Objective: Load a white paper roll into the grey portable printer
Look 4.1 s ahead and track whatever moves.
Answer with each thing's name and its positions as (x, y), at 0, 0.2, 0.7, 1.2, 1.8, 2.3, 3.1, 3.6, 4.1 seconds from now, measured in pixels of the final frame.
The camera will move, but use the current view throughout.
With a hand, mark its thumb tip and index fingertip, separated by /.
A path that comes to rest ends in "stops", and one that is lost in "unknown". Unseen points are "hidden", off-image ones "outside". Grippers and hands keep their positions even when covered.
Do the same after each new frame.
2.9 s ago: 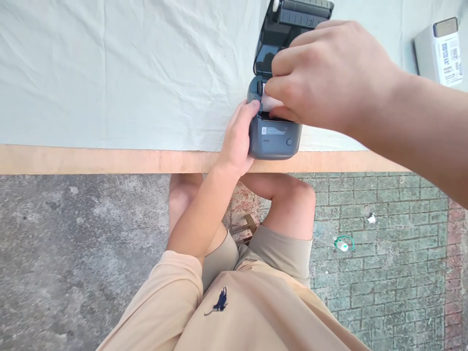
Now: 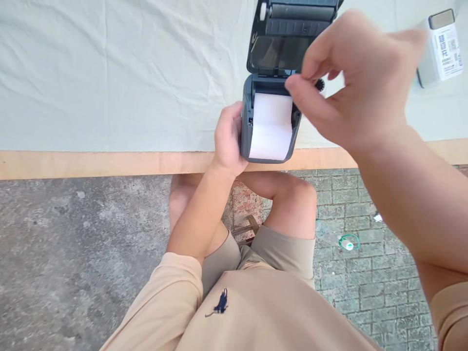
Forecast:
white paper roll with small core: (272, 113) (279, 115) (403, 91) (367, 94) (355, 94) (346, 94) stops
white paper roll with wide black core: (319, 86) (319, 86) (319, 86) (319, 86) (319, 86) (380, 34) (271, 100) (274, 106) (291, 82)
left hand: (243, 100)/(253, 113) (256, 105)/(266, 109) (242, 99)/(256, 105) (242, 97)/(255, 110) (244, 96)/(257, 115) (245, 96)/(260, 112) (250, 97)/(254, 114) (253, 97)/(259, 110) (249, 95)/(254, 111)
right hand: (300, 83)/(308, 87) (283, 112)/(280, 108) (413, 82)/(353, 78) (353, 100)/(359, 85) (314, 96)/(326, 84) (372, 52)/(392, 12) (269, 95)/(266, 85) (277, 113)/(279, 97) (309, 93)/(284, 59)

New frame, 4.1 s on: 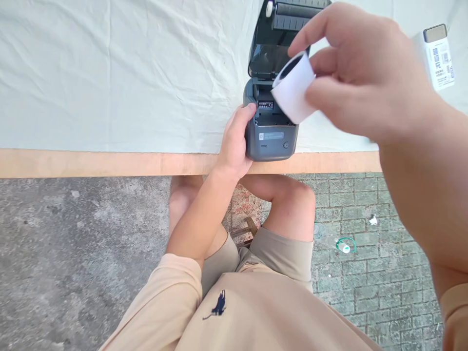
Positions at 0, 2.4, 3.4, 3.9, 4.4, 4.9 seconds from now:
grey portable printer: (271, 117) (277, 116) (288, 123) (286, 122) (279, 119) (280, 116)
white paper roll with wide black core: (295, 88) (282, 121) (290, 150) (288, 147) (276, 137) (281, 119)
left hand: (254, 99)/(259, 114) (283, 130)/(266, 104) (268, 114)/(279, 113) (263, 109)/(282, 111) (253, 108)/(268, 113) (255, 110)/(269, 109)
right hand: (313, 99)/(290, 66) (338, 18)/outside (303, 128)/(298, 82) (301, 118)/(293, 78) (306, 122)/(294, 73) (378, 37)/(363, 87)

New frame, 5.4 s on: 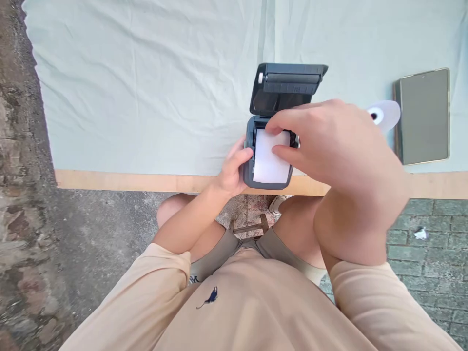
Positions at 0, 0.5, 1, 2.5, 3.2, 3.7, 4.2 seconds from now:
white paper roll with small core: (379, 117) hidden hidden (345, 125) (266, 140) (265, 153) (274, 160)
white paper roll with wide black core: (272, 149) (291, 133) (355, 99) (316, 118) stops
left hand: (250, 144)/(266, 136) (256, 145)/(264, 137) (251, 142)/(262, 141) (252, 141)/(265, 138) (255, 143)/(263, 141) (260, 153)/(261, 140) (269, 167)/(265, 141)
right hand: (288, 142)/(277, 143) (297, 143)/(282, 122) (339, 104)/(350, 94) (309, 152)/(327, 111) (270, 145)/(271, 149) (264, 164)/(278, 176) unknown

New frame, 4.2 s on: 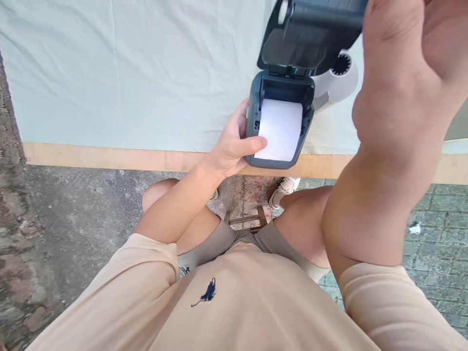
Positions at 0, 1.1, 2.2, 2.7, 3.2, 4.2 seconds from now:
white paper roll with small core: (281, 123) (274, 145) (369, 83) (429, 44) (386, 72) hidden
white paper roll with wide black core: (336, 78) (336, 78) (336, 78) (336, 78) (336, 78) (440, 18)
left hand: (274, 131)/(269, 105) (250, 104)/(262, 107) (249, 92)/(275, 97) (243, 97)/(269, 99) (245, 98)/(270, 104) (247, 99)/(267, 100)

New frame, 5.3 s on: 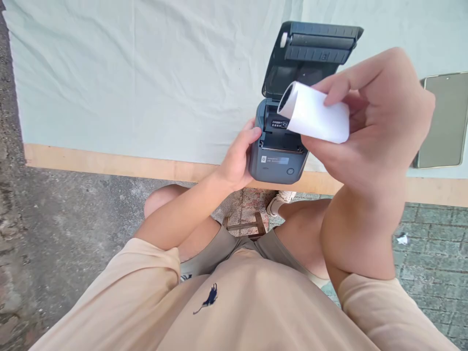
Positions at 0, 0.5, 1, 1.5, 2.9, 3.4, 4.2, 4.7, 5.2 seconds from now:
grey portable printer: (282, 137) (285, 139) (288, 138) (287, 137) (299, 143) (294, 140) (292, 136) (294, 141) (291, 134)
white paper roll with wide black core: (314, 112) (303, 133) (304, 127) (289, 134) (295, 168) (292, 163) (296, 137) (306, 143) (392, 116)
left hand: (259, 121)/(273, 125) (267, 125)/(280, 121) (268, 123)/(279, 121) (271, 124)/(280, 122) (294, 159)/(290, 123) (267, 123)/(286, 125) (264, 121)/(285, 128) (270, 123)/(290, 127) (264, 120)/(287, 128)
right hand: (303, 129)/(327, 116) (308, 136)/(324, 135) (307, 133)/(328, 137) (290, 143)/(290, 149) (305, 143)/(313, 103) (296, 145)/(313, 98) (353, 114)/(368, 129) (311, 147)/(309, 134) (357, 121)/(367, 103)

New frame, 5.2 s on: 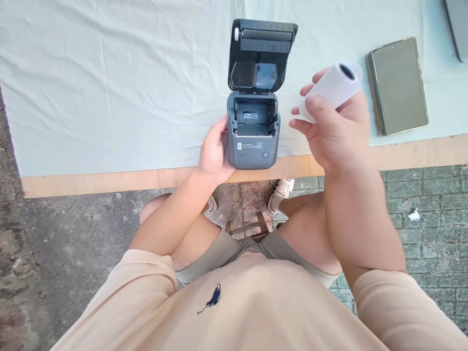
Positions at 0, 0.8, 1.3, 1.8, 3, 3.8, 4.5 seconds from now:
white paper roll with small core: (330, 84) (330, 84) (335, 81) hidden (252, 109) (260, 122) (259, 121)
white paper roll with wide black core: (333, 90) (294, 107) (294, 107) (294, 107) (294, 107) hidden hidden
right hand: (304, 100)/(312, 82) (322, 97)/(364, 61) (345, 96)/(358, 62) unknown

